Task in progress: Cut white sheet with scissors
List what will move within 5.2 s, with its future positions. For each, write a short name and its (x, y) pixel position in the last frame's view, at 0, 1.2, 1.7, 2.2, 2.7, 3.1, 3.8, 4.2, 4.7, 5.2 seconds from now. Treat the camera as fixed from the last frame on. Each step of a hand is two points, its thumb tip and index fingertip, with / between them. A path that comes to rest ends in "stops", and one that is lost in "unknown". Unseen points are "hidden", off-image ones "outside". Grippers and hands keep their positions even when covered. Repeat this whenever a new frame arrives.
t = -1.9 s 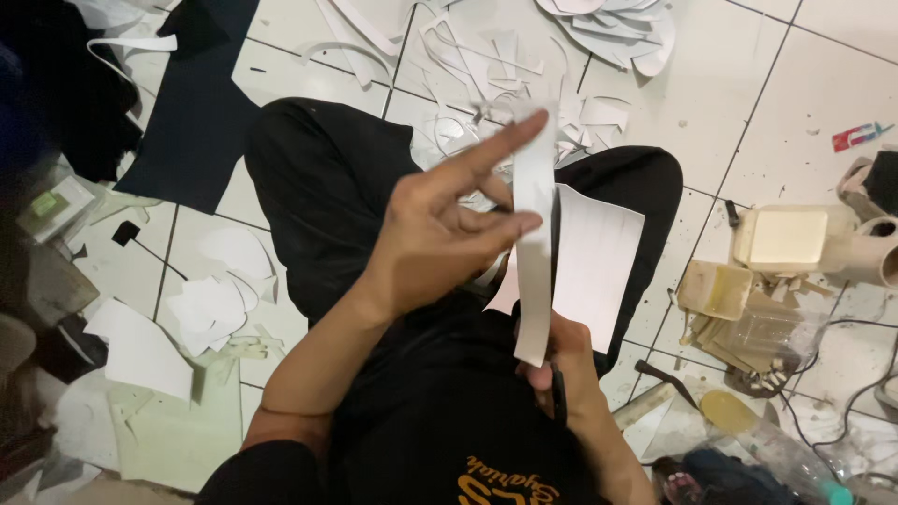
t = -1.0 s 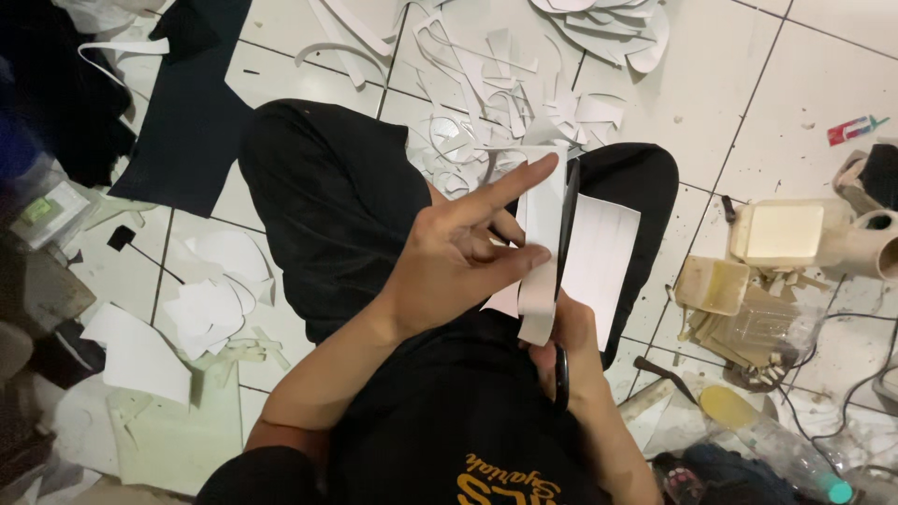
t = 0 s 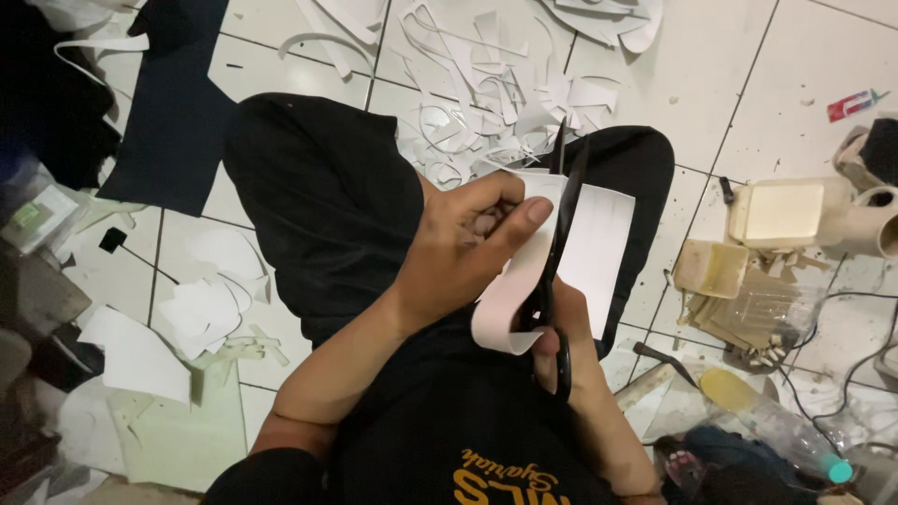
large black scissors: (547, 274) (554, 280) (558, 287) (540, 256) (545, 253) (557, 248) (553, 258) (550, 270) stops
narrow white strip: (516, 274) (470, 189) (472, 160) (429, 82) (442, 110) (469, 140) (489, 84) (531, 76) (535, 65) (532, 63)
left hand: (539, 201)/(522, 224) (525, 181)/(513, 198) (534, 174)/(513, 168) (534, 154)/(519, 143) (544, 179)/(523, 153) (552, 205)/(530, 172) (548, 196)/(535, 115) (537, 210)/(563, 111) (531, 196)/(560, 88) (529, 199)/(559, 92)
right hand: (554, 342)/(517, 311) (587, 367)/(548, 353) (600, 359)/(557, 365) (549, 333)/(514, 308) (552, 332)/(519, 307) (559, 334)/(511, 269) (569, 345)/(529, 320) (569, 361)/(533, 335) (549, 358)/(525, 330) (545, 352)/(526, 329)

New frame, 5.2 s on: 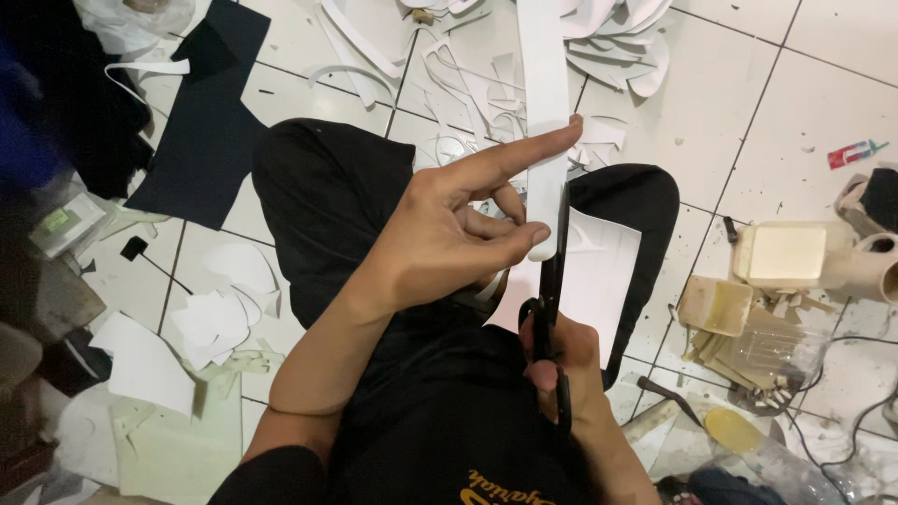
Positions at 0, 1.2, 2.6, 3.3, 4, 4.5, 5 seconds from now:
large black scissors: (550, 297) (548, 309) (553, 302) (557, 299) (567, 276) (543, 283) (554, 280)
narrow white strip: (547, 112) (553, 154) (542, 211) (544, 227) (551, 248) (518, 281) (507, 303)
left hand: (540, 231)/(571, 139) (545, 240)/(570, 150) (548, 226)/(561, 135) (549, 229)/(556, 129) (558, 255)/(566, 154) (545, 185)/(526, 197) (560, 218)/(529, 233)
right hand: (550, 377)/(531, 356) (551, 380)/(523, 353) (534, 363)/(520, 352) (537, 363)/(527, 347) (551, 357)/(531, 329) (524, 342)/(522, 328) (563, 361)/(530, 333)

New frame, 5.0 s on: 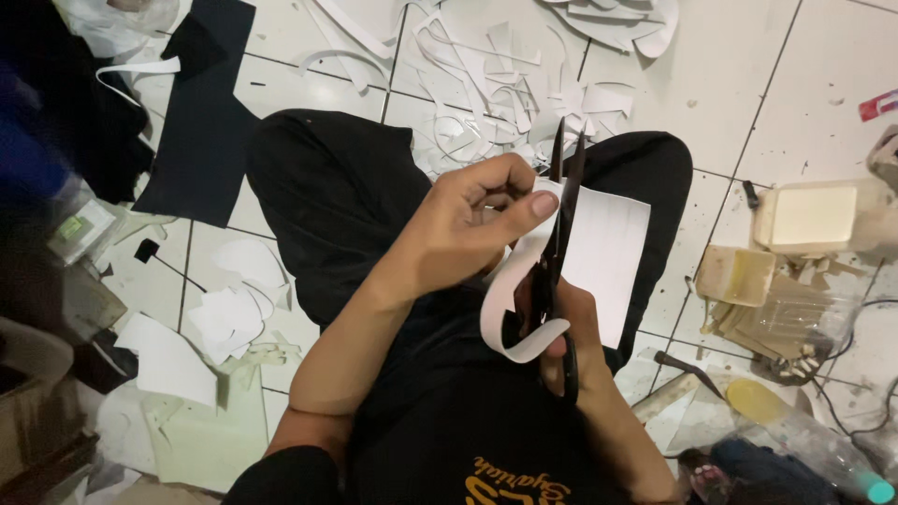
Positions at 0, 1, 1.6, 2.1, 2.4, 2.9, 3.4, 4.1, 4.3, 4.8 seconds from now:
large black scissors: (551, 264) (551, 264) (555, 273) (571, 284) (630, 238) (667, 260) (734, 263) (739, 247) (769, 255) (560, 351)
narrow white strip: (500, 292) (474, 247) (478, 200) (475, 202) (431, 175) hidden hidden hidden hidden hidden
white sheet with traced outlines: (596, 260) (596, 260) (596, 260) (596, 260) (596, 260) (596, 260) (625, 249) (695, 283) (707, 317) (683, 221)
left hand: (550, 200)/(519, 217) (545, 204)/(536, 214) (533, 205)/(524, 216) (513, 235)/(496, 239) (426, 138)/(439, 116) (433, 143)/(440, 152) (517, 214)/(502, 152) (544, 257)/(537, 177) (540, 256)/(549, 216) (559, 233)/(582, 134)
right hand: (561, 349)/(532, 318) (572, 354)/(537, 323) (574, 353)/(550, 340) (567, 345)/(590, 336) (611, 269)/(630, 283) (623, 281)/(652, 293) (655, 274)/(685, 286) (653, 263)/(677, 278) (702, 251)/(713, 261) (573, 415)/(523, 354)

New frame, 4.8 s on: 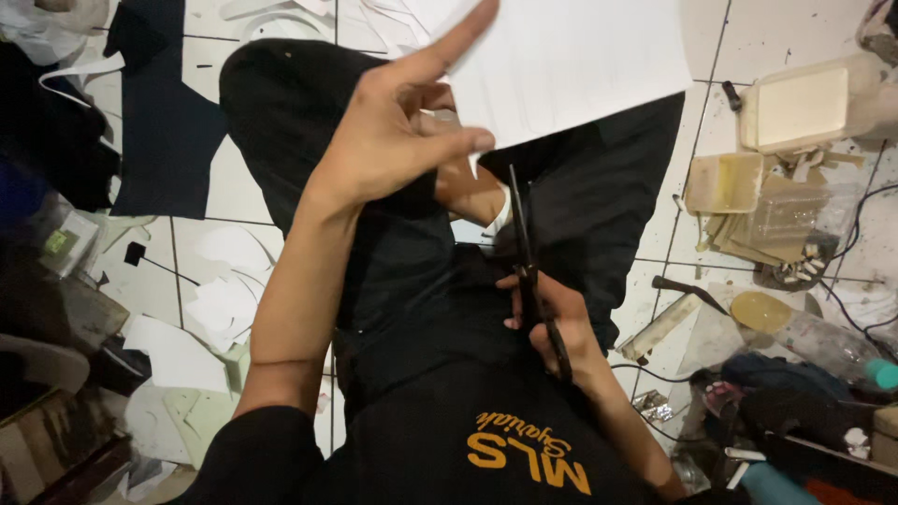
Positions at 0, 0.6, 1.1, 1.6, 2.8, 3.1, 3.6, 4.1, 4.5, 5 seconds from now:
large black scissors: (529, 274) (537, 247) (536, 220) (532, 209) (532, 217) stops
white sheet with traced outlines: (568, 56) (598, 10) (583, 2) (583, 6) outside outside outside outside outside outside
left hand: (495, 139)/(490, 15) (514, 160)/(541, 12) (510, 130)/outside (518, 137)/outside (516, 143)/(540, 10) (515, 128)/(530, 12) (511, 146)/(523, 24) (507, 115)/outside (509, 138)/(514, 23) (500, 96)/outside
right hand: (543, 330)/(498, 286) (545, 280)/(521, 281) (549, 280)/(523, 262) (535, 263)/(524, 265) (536, 279)/(527, 273) (543, 287)/(523, 277) (539, 280)/(526, 271) (530, 280)/(526, 274) stops

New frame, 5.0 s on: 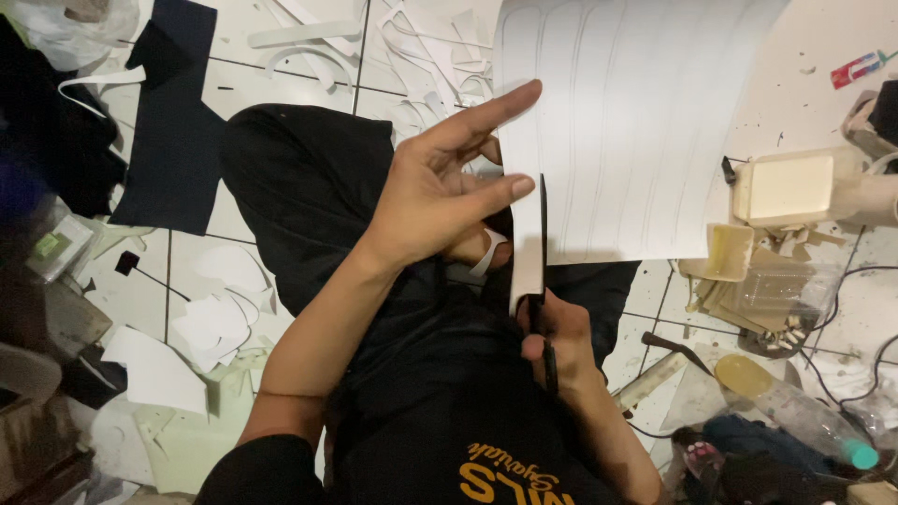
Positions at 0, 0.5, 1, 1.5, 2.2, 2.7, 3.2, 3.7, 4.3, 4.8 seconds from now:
large black scissors: (542, 290) (547, 280) (546, 278) (547, 275) (543, 271) (542, 266) (547, 256) (542, 257) (545, 259) (540, 270)
white sheet with traced outlines: (624, 126) (634, 150) (632, 158) (621, 166) (596, 181) (557, 174) (557, 190) (567, 198) (576, 170) (551, 176)
left hand: (531, 186)/(527, 98) (531, 220)/(535, 130) (528, 202)/(523, 108) (531, 225)/(529, 132) (528, 225)/(526, 140) (524, 229)/(520, 144) (528, 200)/(511, 150) (529, 194)/(527, 203) (529, 202)/(535, 202) (513, 214)/(519, 209)
right hand: (538, 350)/(531, 331) (541, 345)/(515, 319) (539, 342)/(526, 325) (538, 339)/(522, 322) (546, 339)/(513, 304) (545, 339)/(517, 317) (539, 328)/(500, 281) (535, 318)/(494, 278) (561, 348)/(519, 307) (544, 363)/(524, 327)

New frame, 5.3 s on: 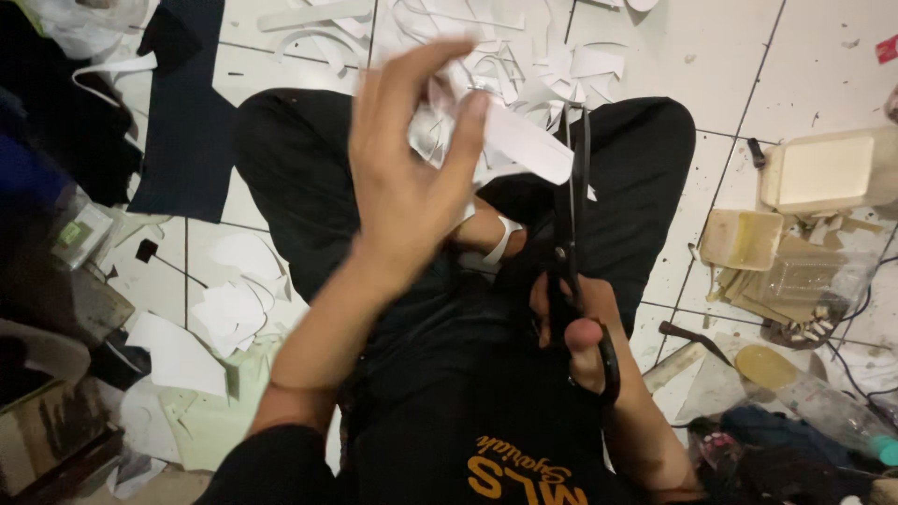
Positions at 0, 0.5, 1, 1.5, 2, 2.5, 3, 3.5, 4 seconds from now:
large black scissors: (567, 252) (547, 237) (552, 240) (558, 254) (557, 264) (548, 253) (548, 254) (545, 256) (540, 257)
narrow white strip: (505, 129) (403, 95) (470, 75) (504, 83) (525, 84) (541, 73) (536, 69) (540, 87) (521, 106)
left hand: (481, 96)/(470, 50) (540, 166)/(519, 140) (543, 174)/(524, 115) (553, 201)/(544, 122) (546, 212)/(555, 116) (538, 193)/(551, 99) (540, 196)/(552, 107) (537, 189)/(543, 108) (527, 164)/(524, 75)
right hand: (591, 337)/(541, 320) (558, 320)/(525, 293) (569, 328)/(530, 294) (586, 365)/(532, 314) (570, 359)/(536, 318) (559, 342)/(530, 304) (548, 333)/(537, 307) (546, 328)/(522, 293) (538, 327)/(533, 306)

